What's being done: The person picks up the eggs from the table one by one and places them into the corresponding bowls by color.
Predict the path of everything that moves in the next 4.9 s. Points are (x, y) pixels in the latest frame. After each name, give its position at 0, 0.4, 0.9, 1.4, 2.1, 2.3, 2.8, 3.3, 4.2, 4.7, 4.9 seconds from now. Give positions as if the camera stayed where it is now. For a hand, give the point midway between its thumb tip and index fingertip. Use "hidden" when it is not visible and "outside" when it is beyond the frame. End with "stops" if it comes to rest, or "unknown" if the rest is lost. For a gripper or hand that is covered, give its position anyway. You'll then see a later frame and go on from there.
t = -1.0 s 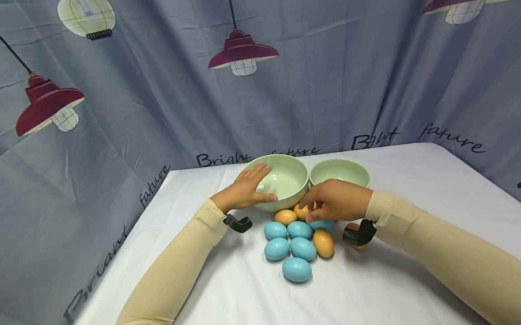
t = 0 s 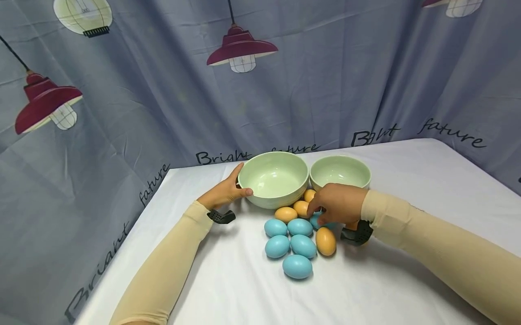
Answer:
blue egg: (318, 221) (321, 221) (316, 223) (316, 220) (301, 185) (288, 175) (275, 185) (270, 194) (256, 192) (266, 192) (266, 192)
orange egg: (326, 241) (334, 246) (350, 264) stops
right hand: (319, 224) (319, 226) (320, 224) (321, 220) (308, 182) (297, 171) (279, 181) (277, 193) (271, 190) unknown

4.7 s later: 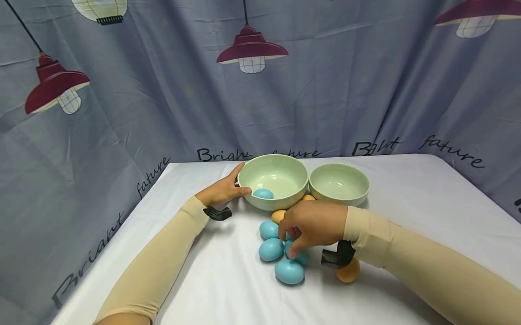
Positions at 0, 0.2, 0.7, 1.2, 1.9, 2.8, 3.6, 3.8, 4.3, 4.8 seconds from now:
blue egg: (296, 252) (294, 250) (298, 250) (300, 252) (301, 252) (300, 244) (291, 201) (285, 190) (276, 185) (274, 195)

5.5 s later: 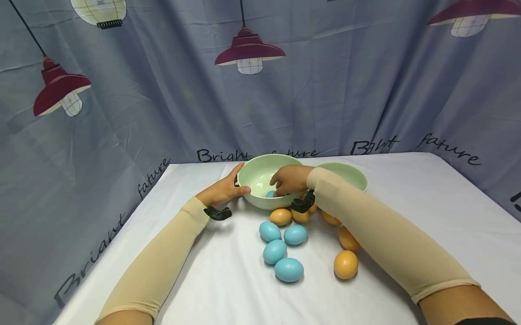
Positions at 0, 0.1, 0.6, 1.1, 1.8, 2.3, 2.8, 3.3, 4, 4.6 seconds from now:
blue egg: (289, 270) (289, 270) (289, 270) (285, 270) (284, 261) (282, 209) (281, 177) (274, 180) (275, 191) hidden
right hand: (277, 191) (279, 190) (293, 252) (292, 275) (288, 265) (286, 208) (286, 175) (277, 180) (278, 192) (270, 195)

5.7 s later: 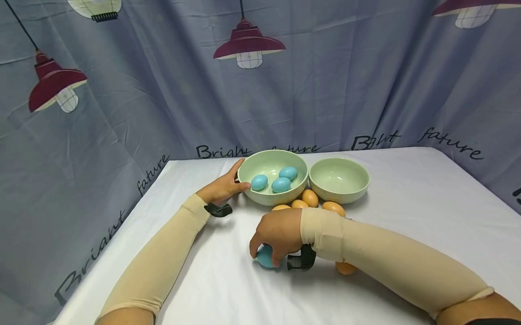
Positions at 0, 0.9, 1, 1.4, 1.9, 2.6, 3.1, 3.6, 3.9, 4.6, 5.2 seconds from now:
blue egg: (266, 256) (268, 203) (265, 188) (269, 165) (277, 166) (279, 183) (281, 190) (281, 185) stops
blue egg: (272, 228) (272, 228) (272, 228) (272, 228) (272, 228) (272, 228) (272, 228) (272, 228) (272, 228) (266, 232) (258, 216)
right hand: (272, 263) (272, 202) (270, 191) (274, 164) (283, 166) (283, 182) (285, 186) (280, 187) (273, 199) (271, 232) (260, 216)

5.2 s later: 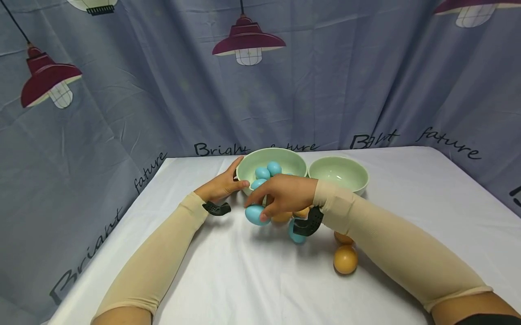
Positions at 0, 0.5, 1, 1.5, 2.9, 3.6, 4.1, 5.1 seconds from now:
blue egg: (257, 215) (266, 177) (277, 158) (284, 158) (287, 182) stops
blue egg: (297, 233) (297, 233) (297, 233) (297, 233) (297, 233) (311, 230) (306, 232) (284, 174)
right hand: (259, 215) (271, 172) (283, 153) (288, 158) (289, 174) (310, 228) (306, 234) (289, 174)

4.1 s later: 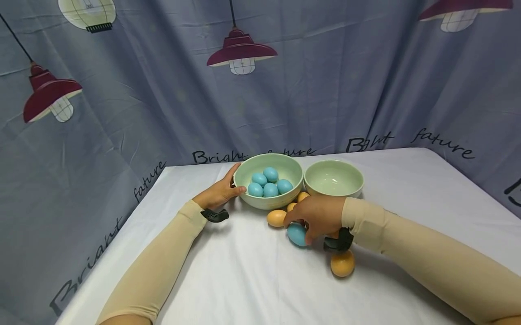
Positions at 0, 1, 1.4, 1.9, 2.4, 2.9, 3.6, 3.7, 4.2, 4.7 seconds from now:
blue egg: (298, 235) (277, 179) (273, 174) (271, 175) (275, 185) (269, 184) (269, 184) (269, 184) hidden hidden
left hand: (252, 174) (250, 174) (252, 173) (252, 173) (252, 173) (251, 173) (252, 174) (254, 174) (318, 173) (324, 178)
right hand: (303, 238) (284, 179) (279, 173) (276, 174) (278, 182) (293, 177) (330, 211) (332, 212) (333, 213) (326, 218)

